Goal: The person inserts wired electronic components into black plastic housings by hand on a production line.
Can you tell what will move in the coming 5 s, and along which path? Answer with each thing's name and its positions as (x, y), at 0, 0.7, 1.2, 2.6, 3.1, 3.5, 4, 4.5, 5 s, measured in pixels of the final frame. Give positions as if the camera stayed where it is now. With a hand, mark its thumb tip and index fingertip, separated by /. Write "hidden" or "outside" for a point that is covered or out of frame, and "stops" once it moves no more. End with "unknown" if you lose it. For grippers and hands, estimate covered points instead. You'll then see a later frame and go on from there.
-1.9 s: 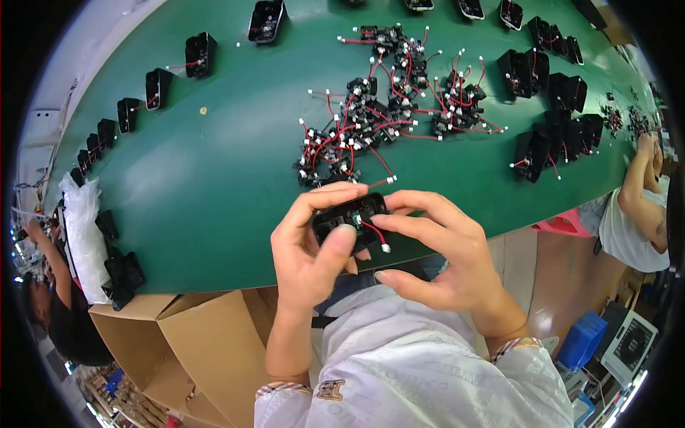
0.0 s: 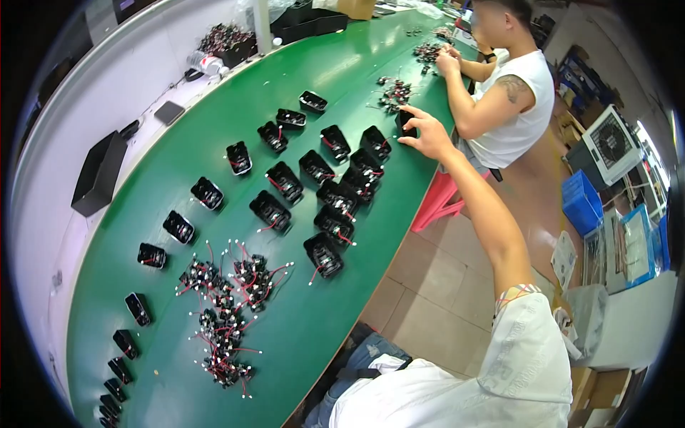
black plastic housing: (407, 124) (386, 139) stops
black plastic housing: hidden outside outside (248, 398) (253, 403) (259, 394) (260, 391) (257, 387) (264, 383)
small component with red wire: hidden hidden (258, 275) (269, 380) (281, 391) (278, 403) (277, 394) hidden hidden
right hand: (403, 139)/(410, 130) (404, 150)/(393, 131) (281, 290)/(262, 262) (286, 383)/(266, 377) (286, 386)/(278, 381) (287, 396)/(278, 394) (287, 388)/(277, 385) (299, 403)/(289, 386) (273, 360)/(279, 374)

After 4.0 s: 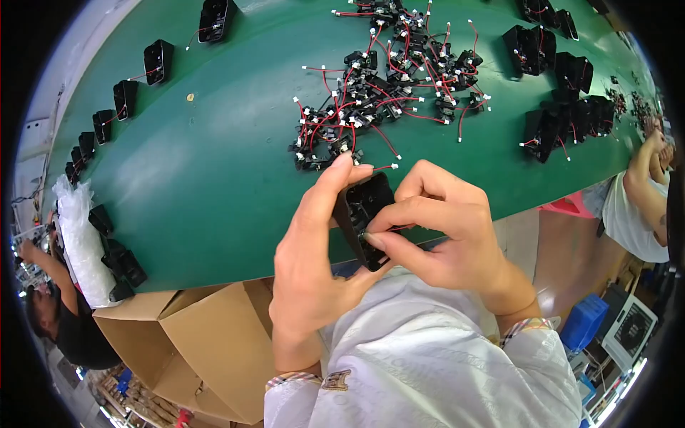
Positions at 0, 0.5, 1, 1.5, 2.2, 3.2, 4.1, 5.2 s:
black plastic housing: (367, 219) (391, 215) (408, 216) (397, 209) (512, 98) (504, 86) stops
black plastic housing: hidden hidden hidden hidden hidden (101, 227) (295, 185) (367, 222)
small component with red wire: (366, 235) hidden hidden hidden (507, 101) hidden hidden hidden
small component with red wire: hidden hidden hidden hidden hidden hidden (390, 172) (404, 230)
left hand: (394, 247)/(344, 154) (441, 256)/(376, 151) (443, 252)/(398, 165) (428, 248)/(390, 177) (150, 227)/(127, 228) (109, 232)/(91, 214) (330, 192)/(275, 148) (399, 249)/(335, 172)
right hand: (386, 234)/(384, 224) (428, 283)/(419, 242) (468, 195)/(426, 215) (442, 211)/(392, 204) (509, 128)/(519, 107) (470, 159)/(470, 147) (384, 176)/(388, 157) (420, 243)/(406, 235)

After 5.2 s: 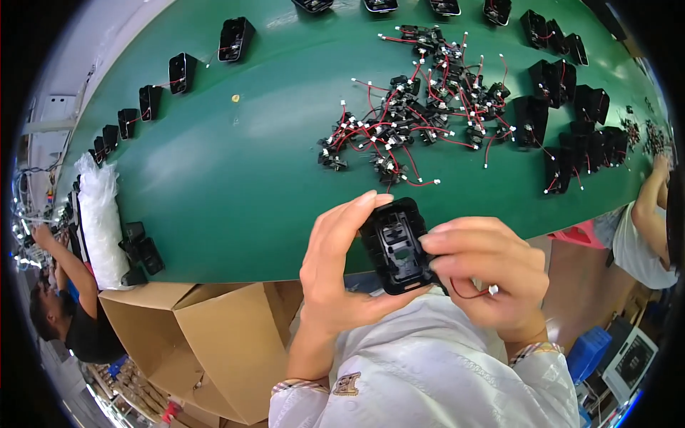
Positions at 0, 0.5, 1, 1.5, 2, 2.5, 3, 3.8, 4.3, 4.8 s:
black plastic housing: (398, 246) (409, 243) (413, 244) (411, 235) (457, 238) (453, 252) (567, 205) (615, 189) stops
black plastic housing: hidden hidden hidden hidden hidden hidden hidden hidden (157, 232) (215, 184)
black plastic housing: hidden hidden hidden hidden hidden hidden hidden hidden (167, 250) (214, 207)
black plastic housing: hidden hidden hidden hidden hidden hidden hidden hidden (147, 220) (188, 175)
small component with red wire: (430, 257) (418, 266) (426, 264) (419, 253) hidden hidden hidden hidden hidden hidden
left hand: (422, 273)/(373, 195) (421, 269)/(400, 201) (427, 270)/(415, 191) (444, 283)/(383, 165) (468, 277)/(462, 182) (458, 259)/(456, 213) (486, 285)/(493, 196) (122, 250)/(108, 239) (159, 227)/(135, 215) (221, 192)/(195, 165)
right hand: (443, 270)/(433, 262) (437, 269)/(432, 268) (447, 261)/(444, 264) (444, 296)/(451, 244) (497, 274)/(475, 210) (497, 249)/(467, 222) (559, 246)/(582, 224) (604, 206)/(622, 192) (555, 196)/(558, 182) (460, 199)/(464, 173)

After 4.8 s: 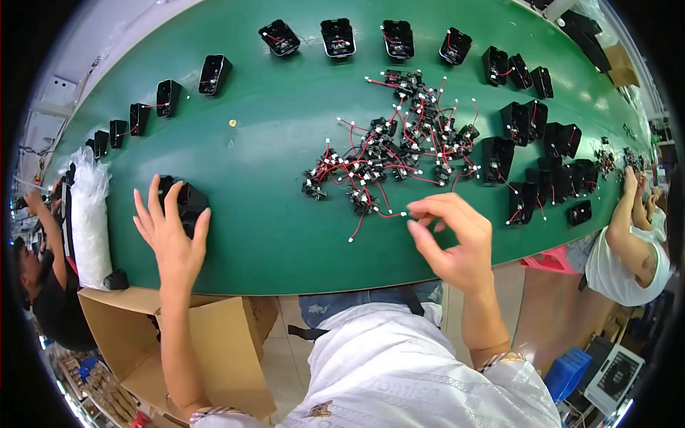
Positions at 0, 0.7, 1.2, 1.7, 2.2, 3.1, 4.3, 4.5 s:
black plastic housing: (193, 203) (314, 245) (361, 258) (352, 272) (375, 266) (372, 263) (468, 237) (496, 232)
black plastic housing: (190, 225) (193, 241) (193, 241) (193, 241) (193, 241) (193, 241) (193, 241) (184, 242)
small component with red wire: hidden (404, 216) (394, 234) (394, 250) (403, 263) (367, 276) hidden hidden
left hand: (197, 212)/(176, 184) (334, 256)/(300, 221) (328, 270)/(341, 234) (319, 262)/(362, 231) (355, 255)/(373, 222) (354, 265)/(361, 221) (250, 248)/(234, 220) (180, 257)/(163, 245)
right hand: (415, 228)/(417, 205) (405, 213)/(400, 200) (406, 239)/(402, 218) (402, 254)/(404, 243) (406, 269)/(408, 263) (387, 289)/(383, 269) (459, 277)/(472, 253) (491, 260)/(500, 241)

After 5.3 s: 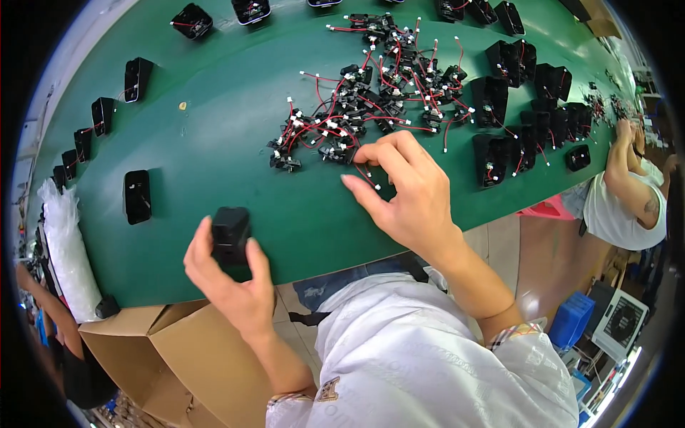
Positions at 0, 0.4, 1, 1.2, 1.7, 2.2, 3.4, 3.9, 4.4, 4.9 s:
black plastic housing: (231, 240) (314, 234) (327, 217) (340, 215) (347, 222) (349, 224) (366, 218) (368, 234) (377, 229) (370, 244)
small component with red wire: (337, 153) (336, 158) (382, 185) (381, 205) (376, 232) (369, 249) (376, 243) (368, 252) (380, 243) (374, 263)
left hand: (246, 246)/(206, 222) (319, 236)/(309, 190) (346, 216)/(314, 169) (337, 224)/(322, 176) (312, 234)/(333, 181) (319, 240)/(335, 179) (366, 241)/(348, 182) (343, 256)/(350, 180) (363, 237)/(359, 189) (341, 264)/(347, 190)
right hand: (354, 181)/(367, 157) (359, 170)/(364, 146) (384, 200)/(384, 173) (384, 229)/(384, 203) (386, 239)/(389, 227) (384, 245)/(391, 243) (389, 251)/(385, 235) (377, 265)/(382, 250) (395, 280)/(393, 244) (389, 263)/(388, 264)

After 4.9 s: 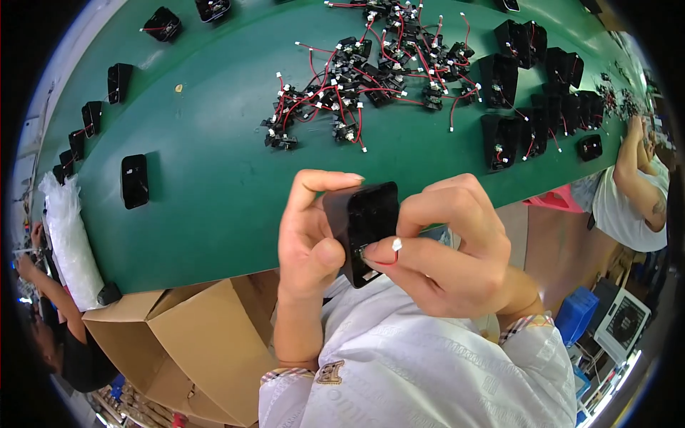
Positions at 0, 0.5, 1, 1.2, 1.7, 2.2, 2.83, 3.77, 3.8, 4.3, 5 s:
black plastic housing: (363, 231) (353, 241) (354, 227) (351, 218) (420, 192) (480, 149) (475, 136) stops
black plastic housing: (134, 181) (134, 181) (134, 181) (134, 181) (134, 181) (146, 186) (293, 244) (388, 224) (387, 223) (330, 211) (343, 217)
small component with red wire: (364, 254) (359, 279) (358, 250) (350, 234) hidden hidden hidden hidden hidden hidden hidden
small component with red wire: hidden hidden hidden hidden hidden hidden (353, 123) (370, 156) (370, 156) (370, 206) (369, 228)
small component with red wire: hidden hidden hidden hidden hidden hidden hidden (355, 169) (356, 169) (299, 142) (299, 142)
left hand: (329, 253)/(342, 171) (304, 288)/(336, 175) (330, 292)/(329, 176) (319, 247)/(331, 171) (212, 188)/(210, 179) (151, 182)/(127, 178) (241, 229)/(277, 188) (359, 176)/(358, 144) (358, 177)/(358, 145) (257, 147)/(282, 112) (252, 182)/(292, 148)
right hand: (387, 251)/(385, 253) (380, 275)/(392, 267) (375, 253)/(378, 249) (384, 269)/(374, 243) (461, 220)/(427, 186) (475, 189)/(482, 162) (362, 136)/(372, 115) (385, 165)/(381, 149) (386, 165)/(382, 151) (387, 202)/(387, 196) (375, 233)/(382, 221)

